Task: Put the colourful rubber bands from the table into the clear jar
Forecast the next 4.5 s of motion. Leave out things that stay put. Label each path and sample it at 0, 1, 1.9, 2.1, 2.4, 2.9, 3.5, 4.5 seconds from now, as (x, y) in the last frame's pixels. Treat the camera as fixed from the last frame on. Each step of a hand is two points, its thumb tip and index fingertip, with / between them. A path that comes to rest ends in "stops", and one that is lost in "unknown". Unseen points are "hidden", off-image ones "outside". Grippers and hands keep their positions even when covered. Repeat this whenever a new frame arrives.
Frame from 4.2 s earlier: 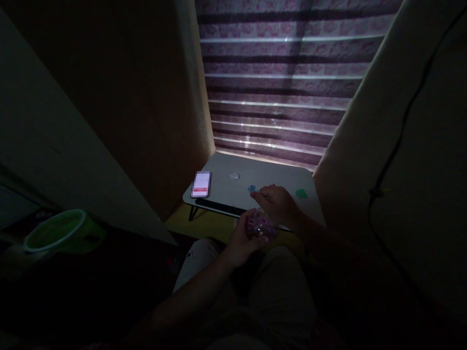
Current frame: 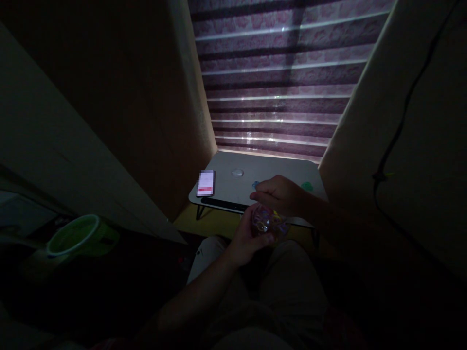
yellow rubber bands: (275, 216) (272, 214) (266, 224) (265, 224) (265, 223) (265, 224) (263, 222) (263, 220)
right hand: (248, 197)/(269, 205) (249, 185)/(269, 201) (247, 199)/(268, 205) (249, 193)/(271, 202) (257, 174)/(272, 198) (255, 179)/(270, 203) (288, 146)/(282, 179) (275, 162)/(277, 192)

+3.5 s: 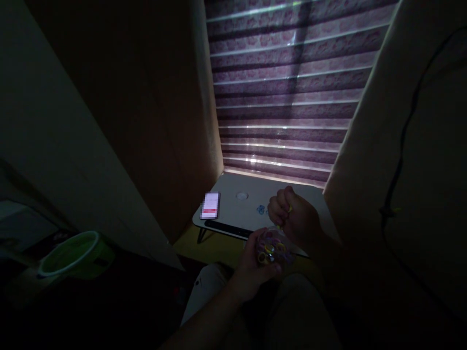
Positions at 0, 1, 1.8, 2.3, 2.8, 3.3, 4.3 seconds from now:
clear plastic jar: (274, 251) (272, 251) (273, 252) (271, 253) (269, 253) (261, 253) (247, 249)
yellow rubber bands: (269, 253) (269, 252) (267, 254) (264, 255) (263, 255) (259, 254) (239, 255)
left hand: (282, 271)/(270, 232) (278, 273)/(270, 233) (278, 274)/(269, 232) (277, 275)/(268, 233) (275, 272)/(267, 233) (269, 271)/(263, 237) (249, 263)/(244, 237)
right hand: (292, 180)/(287, 210) (280, 195)/(283, 223) (281, 191)/(285, 219) (264, 225)/(276, 236) (265, 244)/(267, 245) (258, 265)/(254, 249) (278, 225)/(277, 225)

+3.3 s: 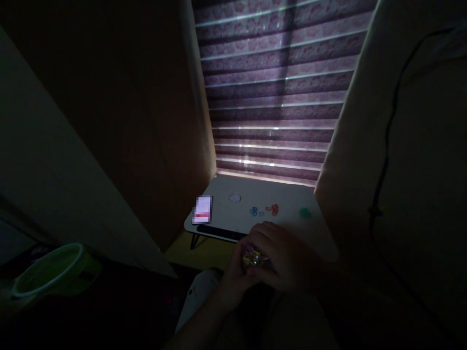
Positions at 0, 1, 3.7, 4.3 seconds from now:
clear plastic jar: (255, 257) (240, 253) (256, 258) (260, 261)
yellow rubber bands: (252, 258) (233, 259) (247, 263) (252, 266)
left hand: (263, 275)/(256, 239) (242, 268)/(238, 240) (259, 275)/(254, 244) (265, 277)/(258, 246)
right hand: (251, 269)/(246, 253) (272, 225)/(271, 226) unknown

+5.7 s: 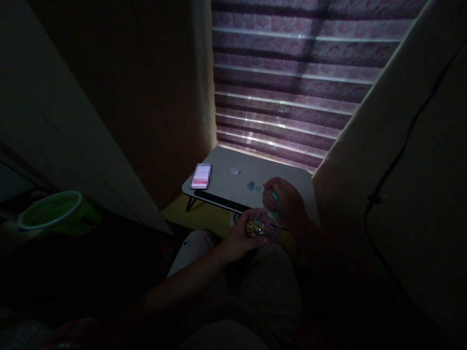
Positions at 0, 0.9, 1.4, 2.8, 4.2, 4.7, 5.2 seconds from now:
clear plastic jar: (261, 227) (261, 225) (263, 225) (265, 227) (262, 226) (257, 227) (247, 223)
yellow rubber bands: (254, 228) (253, 228) (254, 228) (255, 229) (253, 228) (249, 230) (238, 226)
green rubber bands: (276, 199) (285, 191) (284, 197) (283, 206) (271, 221) (262, 223) (248, 221)
left hand: (268, 242)/(261, 212) (266, 250)/(256, 208) (269, 250)/(256, 207) (270, 247)/(265, 211) (267, 252)/(257, 207) (262, 250)/(257, 212) (250, 242)/(246, 210)
right hand: (269, 179)/(268, 188) (282, 171)/(280, 181) (283, 174)/(278, 186) (281, 182)/(276, 204) (279, 194)/(282, 194) (268, 197)/(268, 200) (249, 210)/(248, 209)

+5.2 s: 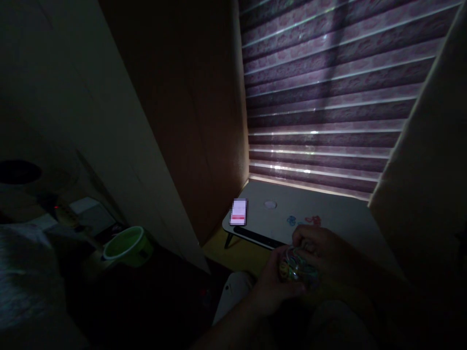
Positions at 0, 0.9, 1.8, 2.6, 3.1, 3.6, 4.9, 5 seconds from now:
clear plastic jar: (298, 268) (284, 266) (284, 265) (282, 267) (287, 267) (291, 269) (303, 276) (303, 275)
yellow rubber bands: (287, 271) (274, 268) (275, 266) (271, 268) (275, 267) (280, 272) (292, 276) (292, 275)
green rubber bands: (299, 266) (288, 264) (287, 262) (286, 266) (292, 265) (295, 266) (308, 272) (308, 273)
left hand: (307, 294)/(294, 251) (291, 283)/(283, 253) (290, 282)/(283, 252) (284, 281)/(280, 252) (288, 281)/(284, 250) (292, 284)/(286, 255) (307, 289)/(300, 261) (307, 289)/(300, 260)
right hand: (297, 251)/(296, 251) (318, 235)/(320, 217) (310, 225)/(315, 230) (311, 228)/(318, 235) (314, 231)/(323, 240) (327, 227)/(328, 234) (335, 237)/(336, 243) (333, 236)/(336, 245)

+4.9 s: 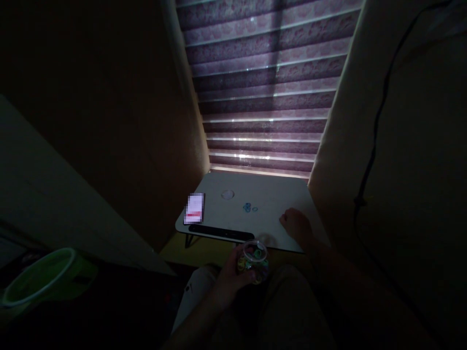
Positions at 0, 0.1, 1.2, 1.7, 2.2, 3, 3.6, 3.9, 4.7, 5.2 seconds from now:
yellow rubber bands: (244, 264) (244, 263) (244, 265) (242, 263) (242, 263) (241, 260) (241, 260) (238, 262) (236, 259) (236, 258)
left hand: (255, 274)/(252, 247) (255, 274)/(252, 246) (256, 276)/(252, 246) (255, 274)/(250, 243) (254, 275)/(248, 241) (256, 274)/(249, 238) (256, 275)/(249, 239) (254, 275)/(248, 238) (250, 274)/(245, 237) (250, 272)/(244, 238)
right hand: (284, 215)/(285, 220) (282, 214)/(284, 222) (250, 215)/(266, 226) (253, 237)/(254, 236) (252, 250)/(252, 250) (252, 247)/(250, 245) (252, 250)/(251, 246) (248, 245)/(249, 238) (247, 234)/(247, 242) (243, 239)/(242, 248)

